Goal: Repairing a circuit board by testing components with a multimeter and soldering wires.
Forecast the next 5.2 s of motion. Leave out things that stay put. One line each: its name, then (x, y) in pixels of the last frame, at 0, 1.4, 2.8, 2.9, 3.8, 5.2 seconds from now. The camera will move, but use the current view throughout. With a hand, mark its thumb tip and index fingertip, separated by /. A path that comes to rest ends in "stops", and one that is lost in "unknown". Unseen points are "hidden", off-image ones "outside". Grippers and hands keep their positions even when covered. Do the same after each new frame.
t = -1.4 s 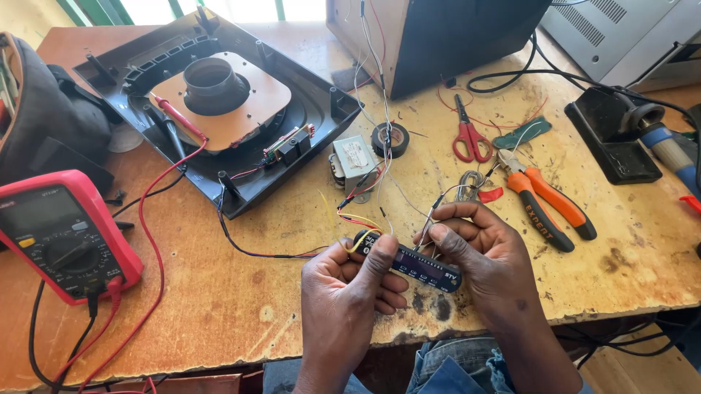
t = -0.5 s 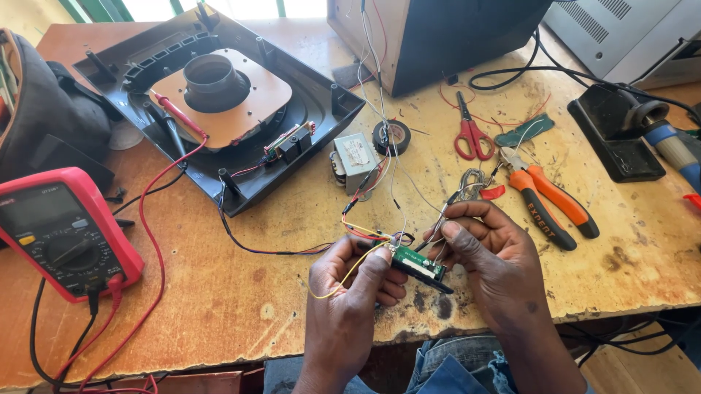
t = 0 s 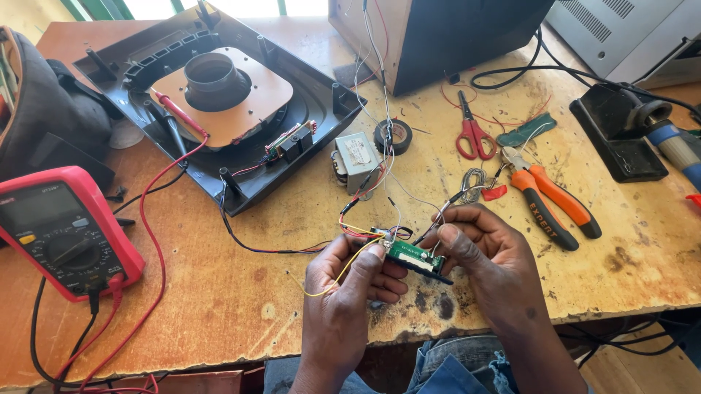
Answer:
black MP3 module with green circuit board: (410, 259) (411, 260) (410, 266) (412, 267) (422, 270) (397, 247)
left hand: (378, 246)/(388, 252) (378, 241)/(382, 247) (377, 271)/(384, 246) (386, 275)/(385, 244) (396, 242)/(379, 267) (373, 240)/(365, 214)
right hand: (445, 230)/(439, 222) (430, 245)/(427, 235) (429, 246)/(427, 237) (430, 246)/(428, 236) (442, 240)/(435, 232) (423, 281)/(434, 227)

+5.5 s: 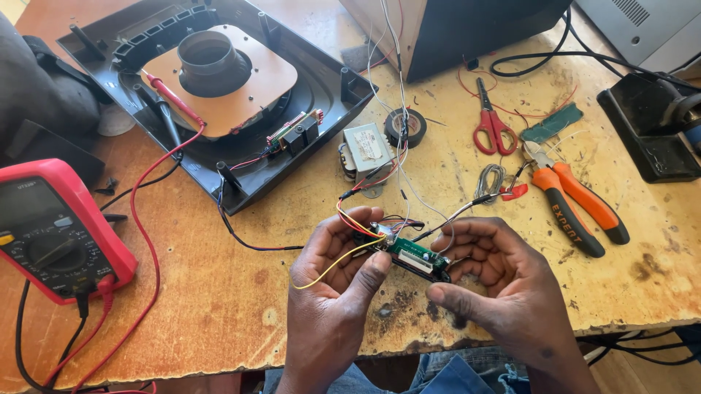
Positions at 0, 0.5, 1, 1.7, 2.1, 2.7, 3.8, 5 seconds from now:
black MP3 module with green circuit board: (406, 255) (392, 254) (385, 262) (379, 258) (382, 259) (382, 259) (381, 257) (378, 271)
thin wire bundle with taped joints: (482, 200) (478, 215) (470, 220) (471, 234) (472, 237) (472, 237) (470, 236) (469, 252)
left hand: (388, 255)/(372, 213) (382, 259)/(362, 200) (376, 252)/(365, 203) (367, 249)/(359, 197) (373, 248)/(364, 197) (375, 247)/(373, 206) (378, 249)/(374, 209) outside/(572, 373)
right hand: (428, 292)/(444, 231) (399, 305)/(429, 231) (439, 268)/(438, 226) (431, 271)/(431, 256) (415, 286)/(425, 257) (417, 281)/(422, 255) (446, 247)/(435, 264) (573, 346)/(581, 353)

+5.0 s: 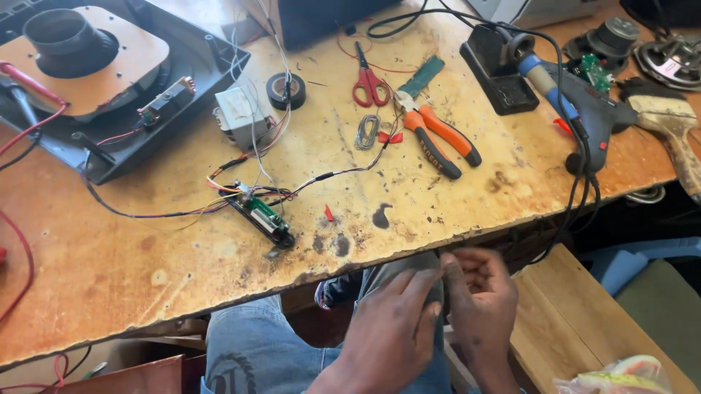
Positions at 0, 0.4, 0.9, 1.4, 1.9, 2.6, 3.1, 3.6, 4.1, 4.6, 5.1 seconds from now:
black MP3 module with green circuit board: (261, 214) (261, 214) (261, 214) (261, 214) (261, 214) (261, 210) (235, 188) (187, 187) (204, 211) (180, 187) (200, 179)
green power plug with black cord: hidden hidden (482, 260) (532, 163) (334, 102) (296, 111) (285, 102) stops
thin wire bundle with taped joints: (323, 176) (323, 176) (323, 176) (323, 176) (323, 176) (323, 176) (323, 176) (300, 157) (276, 137) (309, 114) (321, 135)
left hand: (435, 307)/(440, 272) (428, 292)/(432, 252) (458, 311)/(458, 255) (347, 268)/(334, 248) (291, 242)/(215, 184) (292, 239)/(224, 169) (198, 210)/(200, 157) (217, 188)/(112, 156) (135, 195)/(123, 179) (210, 197)/(108, 155) (137, 191)/(156, 154)
right hand: (449, 256)/(458, 261) (441, 245)/(472, 240) (464, 261)/(497, 257) (508, 173)/(544, 139) (314, 114)/(327, 79) (281, 86)/(287, 101) (284, 86)/(290, 117) (235, 177)/(224, 188) (272, 125)/(261, 122) (320, 87)/(328, 80) (337, 60)/(329, 46)

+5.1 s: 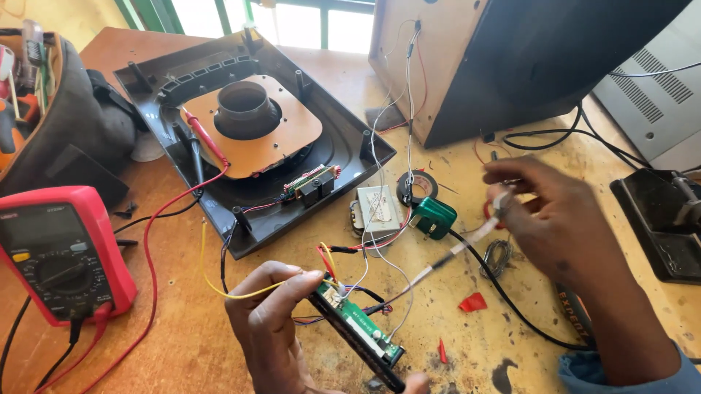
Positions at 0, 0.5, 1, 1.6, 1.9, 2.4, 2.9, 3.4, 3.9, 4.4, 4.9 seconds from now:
black MP3 module with green circuit board: (357, 328) (371, 323) (384, 325) (376, 311) (380, 310) (383, 310) (384, 311) (388, 310) (391, 311) (388, 313) (400, 311)
thin wire bundle with taped joints: (449, 256) (412, 243) (412, 243) (412, 243) (412, 243) (412, 243) (412, 243) hidden hidden hidden hidden
left hand: (327, 377)/(315, 277) (349, 371)/(341, 278) (369, 316)/(366, 301) (404, 358)/(359, 255) (416, 368)/(372, 263) (407, 371)/(375, 280) (406, 365)/(377, 283) (401, 374)/(367, 272) (414, 360)/(367, 271) (421, 374)/(366, 269) (409, 367)/(365, 259)
right hand: (495, 194)/(484, 172) (453, 300)/(439, 264) (419, 338)/(414, 326) (406, 335)/(406, 321) (404, 345)/(400, 327) (401, 338)/(395, 324) (403, 335)/(396, 324) (402, 336)/(401, 322) (402, 328)/(399, 317) (425, 282)/(420, 255) (430, 287)/(416, 244)

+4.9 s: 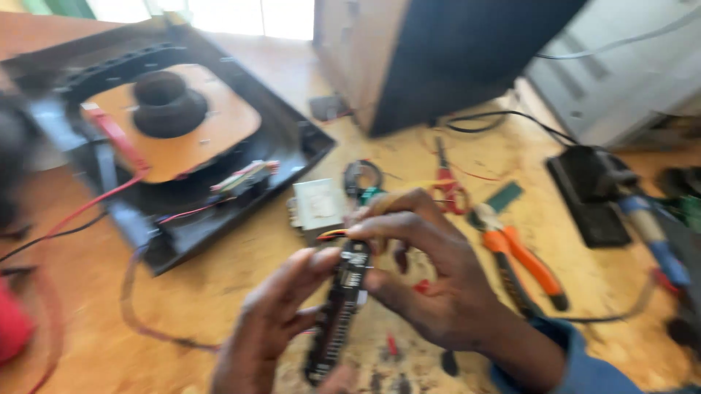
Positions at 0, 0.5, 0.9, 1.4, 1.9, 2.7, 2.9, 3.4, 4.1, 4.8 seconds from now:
black MP3 module with green circuit board: (340, 309) (340, 234) (315, 234) (321, 232) (324, 231) (317, 238) (323, 242) (332, 246) (333, 248) (307, 224)
left hand: (352, 365)/(301, 257) (316, 241)/(320, 205) (288, 225)/(305, 205) (263, 225)/(299, 206) (255, 245)/(308, 208) (255, 260)/(293, 203) (281, 270)/(295, 206) (282, 275)/(299, 213) (283, 272)/(299, 217) (250, 243)/(290, 204)
right hand: (366, 281)/(351, 236) (339, 249)/(336, 211) (360, 252)/(351, 206) (372, 254)/(366, 203) (385, 245)/(377, 198) (385, 259)/(381, 205) (387, 261)/(383, 206) (395, 262)/(388, 210) (398, 268)/(392, 212) (392, 212)/(380, 178)

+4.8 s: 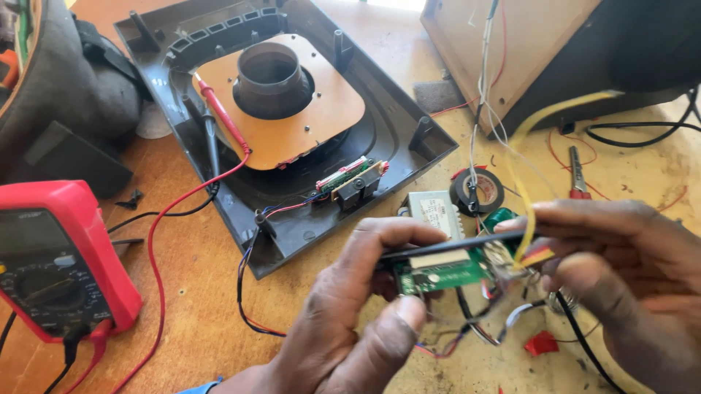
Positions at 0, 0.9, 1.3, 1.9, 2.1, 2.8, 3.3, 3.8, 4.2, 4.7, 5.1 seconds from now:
black MP3 module with green circuit board: (451, 263) (423, 223) (432, 234) (420, 232) (435, 240) (449, 255) (440, 269) (439, 283) (431, 271) (427, 260) (403, 237)
left hand: (415, 303)/(444, 241) (407, 284)/(418, 203) (417, 292)/(421, 206) (422, 281)/(404, 202) (442, 287)/(419, 210) (460, 309)/(448, 245) (443, 279)/(421, 247) (445, 299)/(435, 238) (436, 294)/(437, 247) (427, 286)/(436, 237) (392, 249)/(416, 232)
right hand: (564, 264)/(537, 209) (618, 212)/(566, 195) (499, 286)/(525, 234) (461, 320)/(476, 273) (467, 304)/(454, 272) (449, 311)/(439, 303) (457, 302)/(466, 301) (456, 314)/(465, 318) (457, 309)/(466, 322) (441, 331)/(466, 339) (440, 348)/(454, 325)

